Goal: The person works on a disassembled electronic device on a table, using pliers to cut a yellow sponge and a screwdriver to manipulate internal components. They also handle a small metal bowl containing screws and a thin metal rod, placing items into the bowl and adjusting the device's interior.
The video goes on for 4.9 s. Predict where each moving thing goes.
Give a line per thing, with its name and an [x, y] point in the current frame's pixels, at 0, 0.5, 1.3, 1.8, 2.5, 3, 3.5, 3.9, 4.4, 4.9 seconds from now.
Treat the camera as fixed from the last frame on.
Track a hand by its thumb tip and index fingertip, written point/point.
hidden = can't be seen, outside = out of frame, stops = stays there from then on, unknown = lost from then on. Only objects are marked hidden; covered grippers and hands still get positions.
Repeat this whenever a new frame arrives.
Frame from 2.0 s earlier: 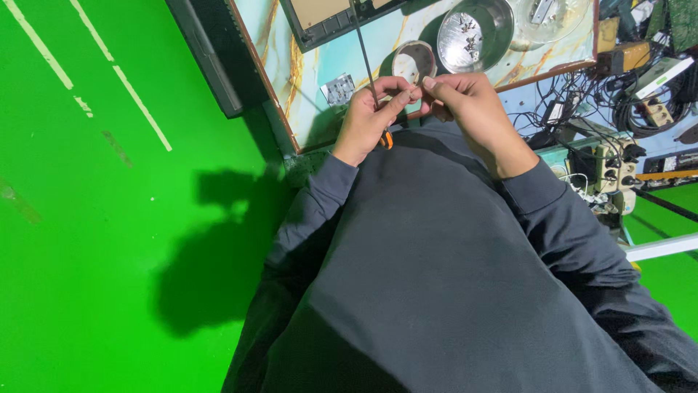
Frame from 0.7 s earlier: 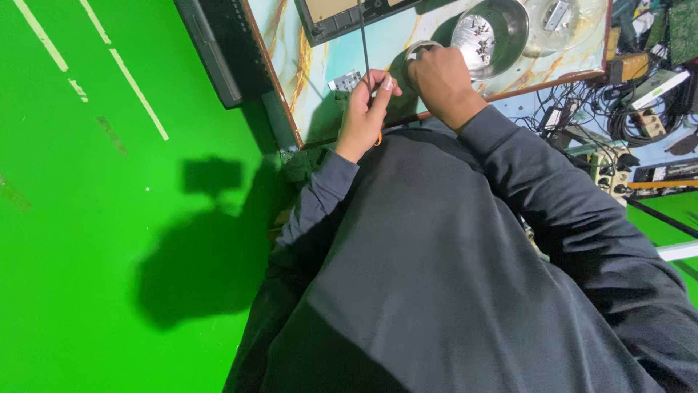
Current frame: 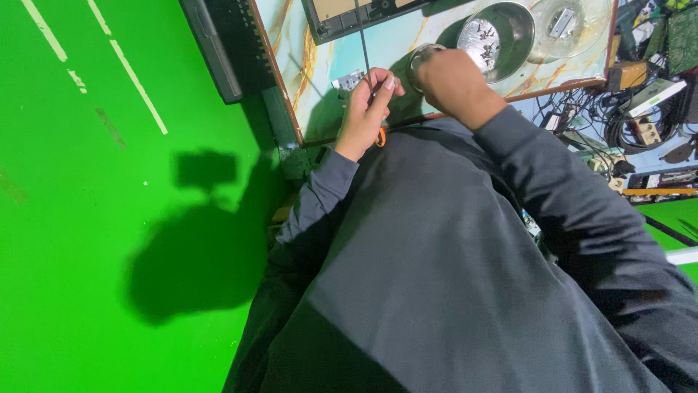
long screwdriver with orange and black handle: [368, 68] [390, 75] [412, 72] [420, 72] [405, 71] [417, 81] [515, 89] outside outside outside
left hand: [389, 81]/[395, 87] [413, 90]/[420, 96] [424, 76]/[413, 90] [451, 82]/[450, 75] [426, 80]/[427, 74] [425, 99]/[435, 104] [519, 116]/[512, 123] outside/[688, 145] outside outside
right hand: [431, 83]/[431, 79] [436, 89]/[432, 99] [475, 71]/[471, 83] [462, 71]/[455, 81] [453, 82]/[438, 86] [450, 109]/[451, 95] [537, 135]/[547, 125] outside outside outside

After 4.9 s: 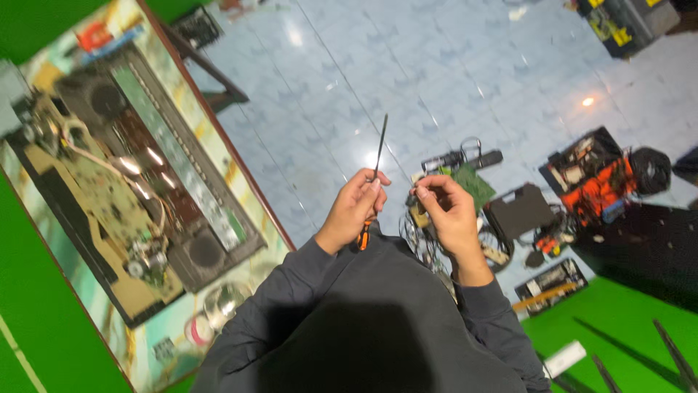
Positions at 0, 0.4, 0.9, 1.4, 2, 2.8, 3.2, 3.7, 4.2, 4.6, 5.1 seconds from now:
long screwdriver with orange and black handle: [374, 181] [358, 73] outside outside outside outside outside outside outside outside outside
left hand: [377, 184]/[387, 185] [361, 69]/[369, 84] outside outside outside outside outside outside outside outside outside
right hand: [420, 191]/[420, 185] [404, 87]/[405, 79] outside outside outside outside outside outside outside outside outside

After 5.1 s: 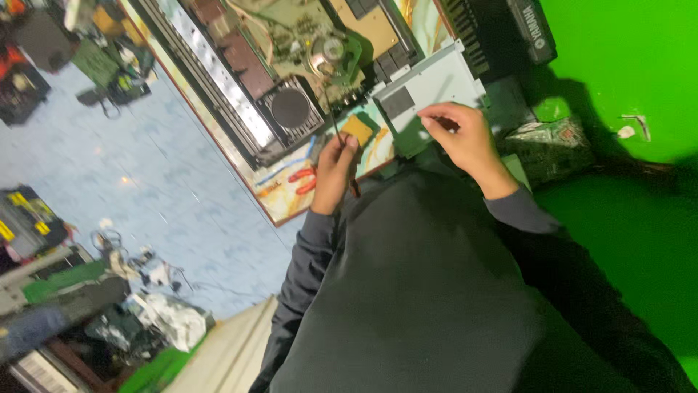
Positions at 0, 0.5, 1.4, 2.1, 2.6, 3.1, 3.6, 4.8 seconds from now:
long screwdriver with orange and black handle: [341, 144] [348, 138] [363, 146] [307, 185] [245, 241] [230, 241] [199, 240] [43, 159]
left hand: [354, 140]/[356, 148] [362, 135]/[364, 142] [359, 134]/[374, 141] [278, 189]/[291, 172] [197, 263]/[220, 246] [166, 268]/[186, 255] [145, 259]/[168, 272] outside
right hand: [425, 121]/[421, 114] [437, 99]/[432, 92] [456, 107]/[455, 115] [351, 175]/[342, 169] [242, 241]/[240, 242] [208, 250]/[208, 249] [161, 256]/[163, 257] outside

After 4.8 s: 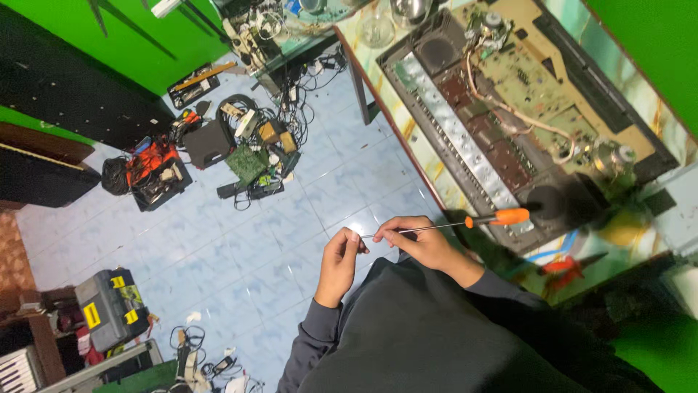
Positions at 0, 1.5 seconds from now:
long screwdriver with orange and black handle: [445, 226] [473, 157]
left hand: [356, 233]/[361, 245] [429, 83]/[438, 83]
right hand: [386, 235]/[380, 239] [449, 107]/[451, 100]

